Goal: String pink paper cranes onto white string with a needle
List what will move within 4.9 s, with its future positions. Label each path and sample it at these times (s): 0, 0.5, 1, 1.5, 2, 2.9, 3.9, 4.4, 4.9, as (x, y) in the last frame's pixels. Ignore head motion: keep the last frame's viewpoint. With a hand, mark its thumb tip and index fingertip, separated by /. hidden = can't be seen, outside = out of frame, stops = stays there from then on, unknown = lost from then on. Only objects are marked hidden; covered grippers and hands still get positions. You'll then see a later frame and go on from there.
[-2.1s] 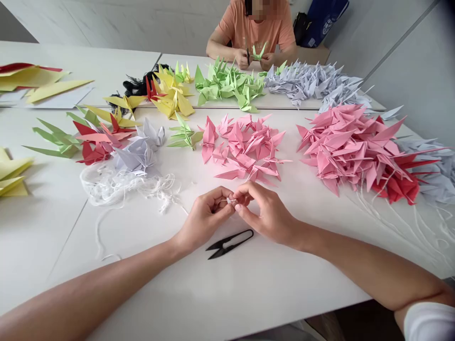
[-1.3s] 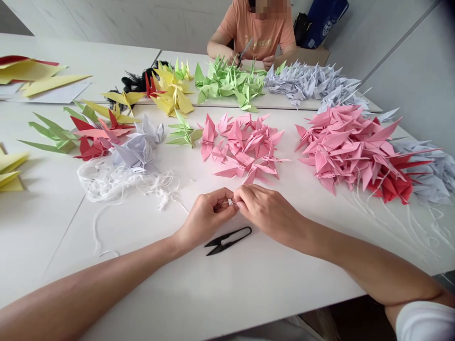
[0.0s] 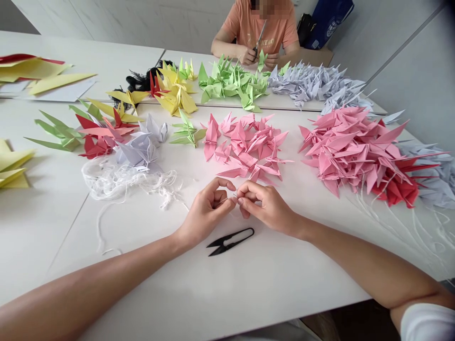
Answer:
left hand: (236, 197)/(233, 195) (235, 191)/(229, 201) (238, 195)/(232, 205) (238, 195)/(233, 204) (239, 197)/(237, 205) (237, 200)/(232, 208) (234, 195)/(229, 204) (234, 195)/(230, 204) (232, 192)/(226, 202)
right hand: (239, 201)/(242, 204) (248, 192)/(249, 196) (242, 198)/(238, 196) (247, 198)/(247, 205) (243, 198)/(244, 202) (248, 197)/(248, 199) (249, 193)/(247, 197) (248, 202)/(250, 205) (223, 252)/(229, 241)

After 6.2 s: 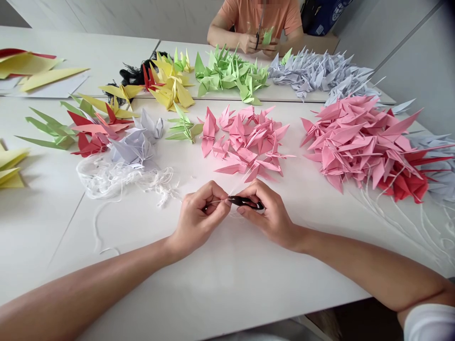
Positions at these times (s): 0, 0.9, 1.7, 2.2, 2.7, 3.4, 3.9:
black thread snips: (245, 202) (246, 202) (249, 200) (227, 283) (243, 223) (232, 273) (230, 287)
white string: (227, 199) (228, 200) (230, 198) (236, 190) (231, 197) (223, 195) (221, 196)
left hand: (228, 199)/(222, 209) (227, 200)/(223, 210) (228, 197)/(222, 209) (230, 192)/(223, 204) (209, 191)/(223, 205) (200, 184)/(212, 186) (205, 185)/(217, 186)
right hand: (237, 208)/(239, 206) (236, 208)/(238, 205) (239, 205)/(243, 202) (224, 299)/(233, 275) (235, 228)/(236, 218) (228, 282)/(229, 254) (224, 322)/(212, 263)

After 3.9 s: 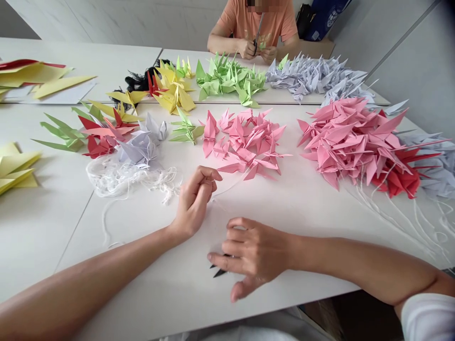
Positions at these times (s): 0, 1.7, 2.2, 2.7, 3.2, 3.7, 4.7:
white string: (222, 192) hidden (253, 212) (251, 204) (250, 202) (232, 203) (230, 203)
right hand: (225, 307)/(213, 255) (258, 219)/(254, 219) (297, 176)/(308, 188) (261, 214)/(268, 217) (263, 212)/(267, 220) (264, 213)/(268, 217) (261, 209)/(265, 213)

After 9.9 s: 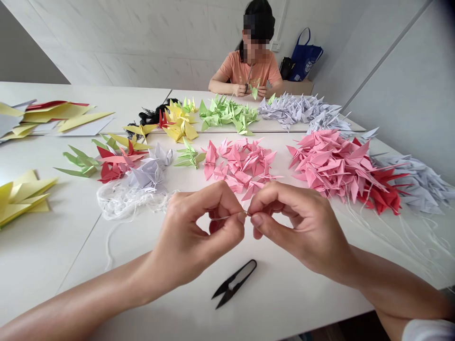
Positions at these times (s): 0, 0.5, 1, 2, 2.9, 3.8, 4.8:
white string: (229, 217) (229, 217) (229, 217) (230, 216) (230, 216) (249, 208) (250, 213)
left hand: (234, 213)/(238, 230) (234, 214)/(238, 230) (234, 213)/(238, 230) (240, 211)/(241, 227) (241, 210)/(242, 226) (248, 205)/(246, 216) (247, 208)/(248, 219)
right hand: (251, 219)/(256, 224) (250, 218)/(255, 223) (251, 218)/(256, 223) (251, 217)/(258, 221) (251, 214)/(258, 221) (253, 216)/(261, 217) (243, 220)/(254, 196)

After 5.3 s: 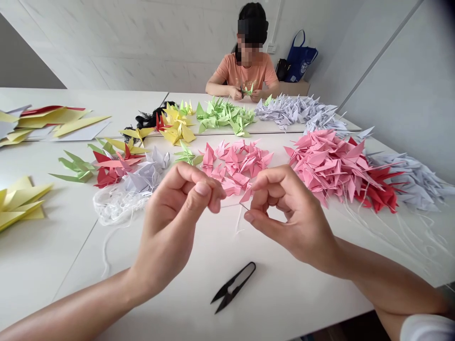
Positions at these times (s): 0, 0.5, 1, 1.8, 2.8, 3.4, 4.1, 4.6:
white string: (237, 214) (240, 207) (277, 219) (335, 205) (278, 186) (261, 198) (231, 205) (256, 225)
sewing needle: (245, 207) (258, 187) (313, 177) (364, 153) (311, 167) (326, 176) (327, 165) hidden
left hand: (213, 182)/(210, 195) (234, 190)/(244, 195) (262, 237)/(257, 264) (253, 235)/(259, 240) (267, 199)/(268, 211) (228, 211)/(224, 229) (165, 238)/(168, 247) (124, 235)/(144, 214)
right hand: (245, 216)/(255, 192) (257, 196)/(265, 177) (316, 165)/(312, 170) (374, 129)/(363, 129) (316, 155)/(307, 154) (342, 132)/(334, 129) (357, 121)/(350, 119) (294, 156)/(293, 153)

